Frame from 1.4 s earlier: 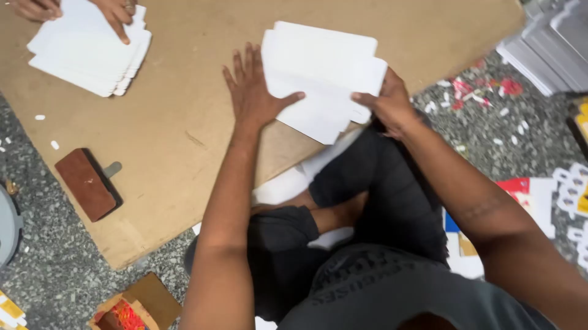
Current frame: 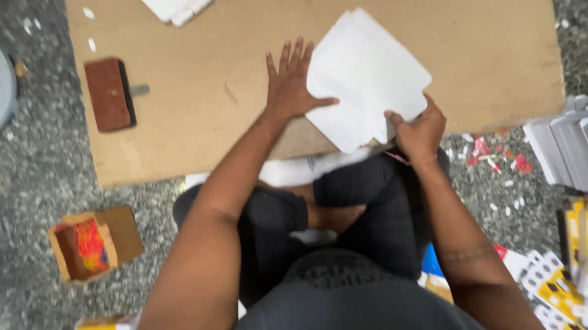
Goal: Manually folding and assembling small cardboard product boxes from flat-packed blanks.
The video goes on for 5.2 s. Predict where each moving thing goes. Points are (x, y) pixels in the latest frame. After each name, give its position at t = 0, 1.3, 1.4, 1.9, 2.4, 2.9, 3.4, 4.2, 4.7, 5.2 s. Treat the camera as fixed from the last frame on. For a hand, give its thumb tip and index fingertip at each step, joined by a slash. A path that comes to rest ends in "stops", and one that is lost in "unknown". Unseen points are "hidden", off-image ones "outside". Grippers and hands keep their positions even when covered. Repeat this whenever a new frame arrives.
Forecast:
stack of white flat box blanks: (366, 81) (363, 77) (324, 80) stops
bunch of yellow kulfi cartons: hidden hidden hidden hidden hidden hidden hidden (324, 88) (344, 54) (353, 57)
left hand: (338, 105)/(307, 44) (342, 104)/(300, 59) (337, 109)/(293, 63) (257, 170)/(254, 126) (254, 145)/(258, 143) unknown
right hand: (388, 116)/(405, 100) (366, 91)/(434, 68) (363, 95)/(430, 67) (442, 120)/(494, 107) (356, 99)/(410, 72) (257, 182)/(268, 157) (251, 173)/(264, 153) (243, 203)/(251, 172) (380, 53)/(397, 29) (377, 88)/(396, 27)

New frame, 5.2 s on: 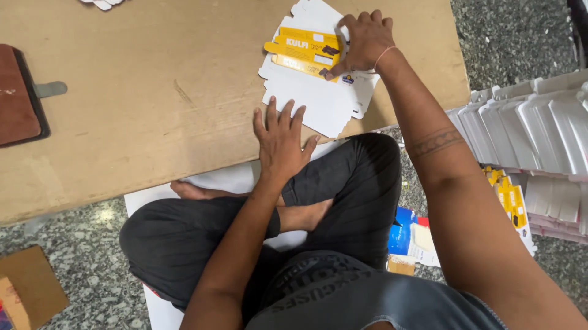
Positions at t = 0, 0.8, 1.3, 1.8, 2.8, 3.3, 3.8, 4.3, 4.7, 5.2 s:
bunch of yellow kulfi cartons: (308, 52) (312, 71) (243, 130) (217, 142) (200, 132) (200, 125) (198, 129) (206, 140) (215, 136) (220, 141)
single kulfi box blank: hidden hidden hidden hidden hidden (232, 129) (228, 127) (271, 114) (266, 103) (231, 130)
left hand: (316, 138)/(301, 107) (314, 138)/(298, 106) (242, 126)/(246, 137) (219, 129)/(200, 116) (202, 119)/(173, 95) (210, 121)/(217, 117) (211, 120)/(203, 102) (204, 123)/(201, 106) (210, 124)/(217, 116) (217, 123)/(196, 108)
right hand: (330, 85)/(341, 26) (340, 78)/(349, 59) (256, 164)/(261, 147) (249, 175)/(238, 146) (245, 165)/(239, 146) (251, 135)/(253, 135) (242, 141)/(250, 137) (281, 133)/(280, 128) (280, 121)/(282, 116) (240, 152)/(249, 116)

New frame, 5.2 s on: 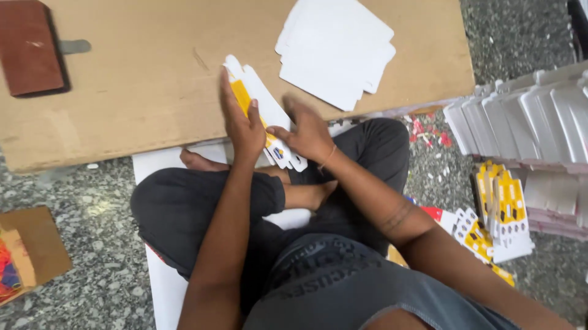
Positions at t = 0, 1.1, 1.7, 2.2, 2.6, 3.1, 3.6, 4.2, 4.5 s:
bunch of yellow kulfi cartons: (259, 115) (247, 111) (254, 106) (248, 119) (253, 143) (243, 137) (249, 139) (226, 120) (256, 110)
single kulfi box blank: hidden hidden hidden hidden hidden hidden (302, 124) (229, 119) (261, 107)
left hand: (254, 100)/(237, 82) (246, 101)/(243, 79) (252, 104)/(252, 100) unknown
right hand: (271, 131)/(286, 96) (314, 115)/(326, 83) (296, 130)/(288, 120) (257, 165)/(263, 131) (273, 161)/(274, 158) (273, 161)/(272, 135) (289, 157)/(290, 143) (250, 167)/(254, 137) (271, 165)/(279, 121)

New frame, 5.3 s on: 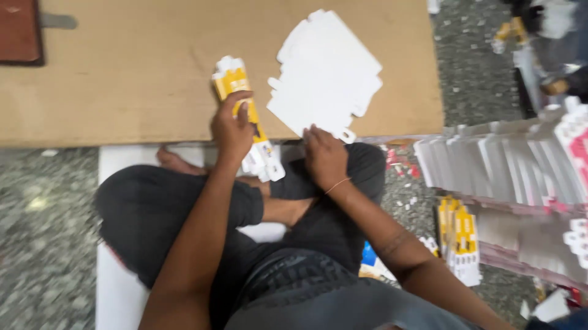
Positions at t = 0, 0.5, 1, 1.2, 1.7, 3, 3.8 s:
bunch of yellow kulfi cartons: (246, 119) (253, 107) (253, 108) (255, 106) (258, 112) (258, 113) (250, 57)
single kulfi box blank: (308, 108) (266, 100) hidden hidden hidden hidden hidden
single kulfi box blank: hidden hidden (327, 73) (313, 95) (289, 103) hidden hidden
left hand: (247, 98)/(249, 86) (250, 92)/(237, 75) (250, 97)/(237, 67) (250, 96)/(255, 92) (259, 96)/(261, 95) (255, 91)/(251, 68) (250, 87)/(255, 73)
right hand: (306, 137)/(308, 123) (265, 131)/(283, 114) (305, 122)/(309, 103) (307, 134)/(308, 129) (297, 121)/(296, 119) (269, 140)/(259, 135) (375, 51)/(417, 43)

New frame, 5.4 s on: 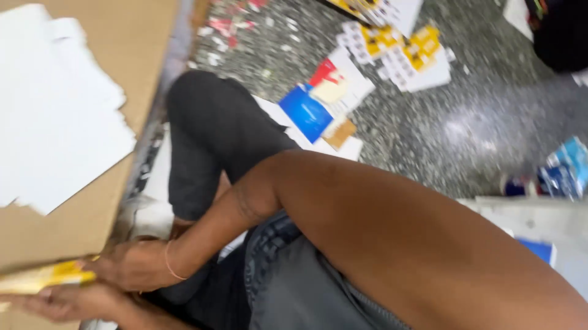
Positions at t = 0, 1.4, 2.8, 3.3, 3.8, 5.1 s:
bunch of yellow kulfi cartons: (55, 275) (34, 278) (54, 276) (55, 287) stops
single kulfi box blank: hidden hidden (33, 231) (30, 284) outside hidden
left hand: (43, 291)/(7, 296) (22, 281)/outside (21, 286)/(12, 277) (16, 292)/outside (37, 280)/outside (22, 296)/outside
right hand: (99, 295)/(51, 281) (116, 271)/(85, 260) (79, 234)/(79, 226) (79, 295)/(53, 281) outside/(25, 182) (97, 230)/(69, 216)

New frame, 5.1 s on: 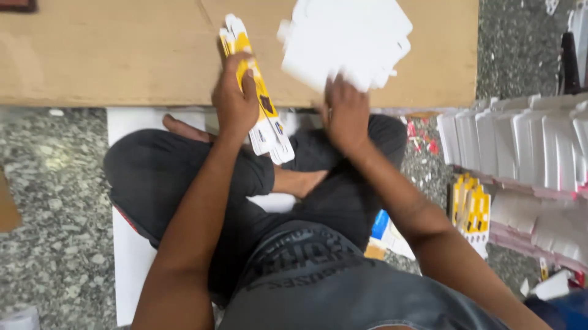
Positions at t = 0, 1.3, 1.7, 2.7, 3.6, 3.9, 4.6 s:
bunch of yellow kulfi cartons: (256, 90) (261, 89) (250, 78) (249, 89) (263, 84) (270, 79) (265, 86)
single kulfi box blank: (326, 55) (271, 78) (259, 68) hidden hidden hidden hidden
single kulfi box blank: hidden hidden hidden hidden (334, 75) (277, 60) hidden
left hand: (246, 73)/(239, 51) (259, 68)/(257, 61) (257, 71)/(240, 34) (251, 71)/(227, 39) (258, 64)/(250, 39) (270, 63)/(261, 54) (261, 62)/(248, 43)
right hand: (316, 102)/(329, 81) (278, 97)/(277, 98) (268, 128)/(274, 95) (263, 127)/(271, 88) (317, 105)/(318, 99) (287, 83)/(285, 82) (314, 96)/(337, 71)

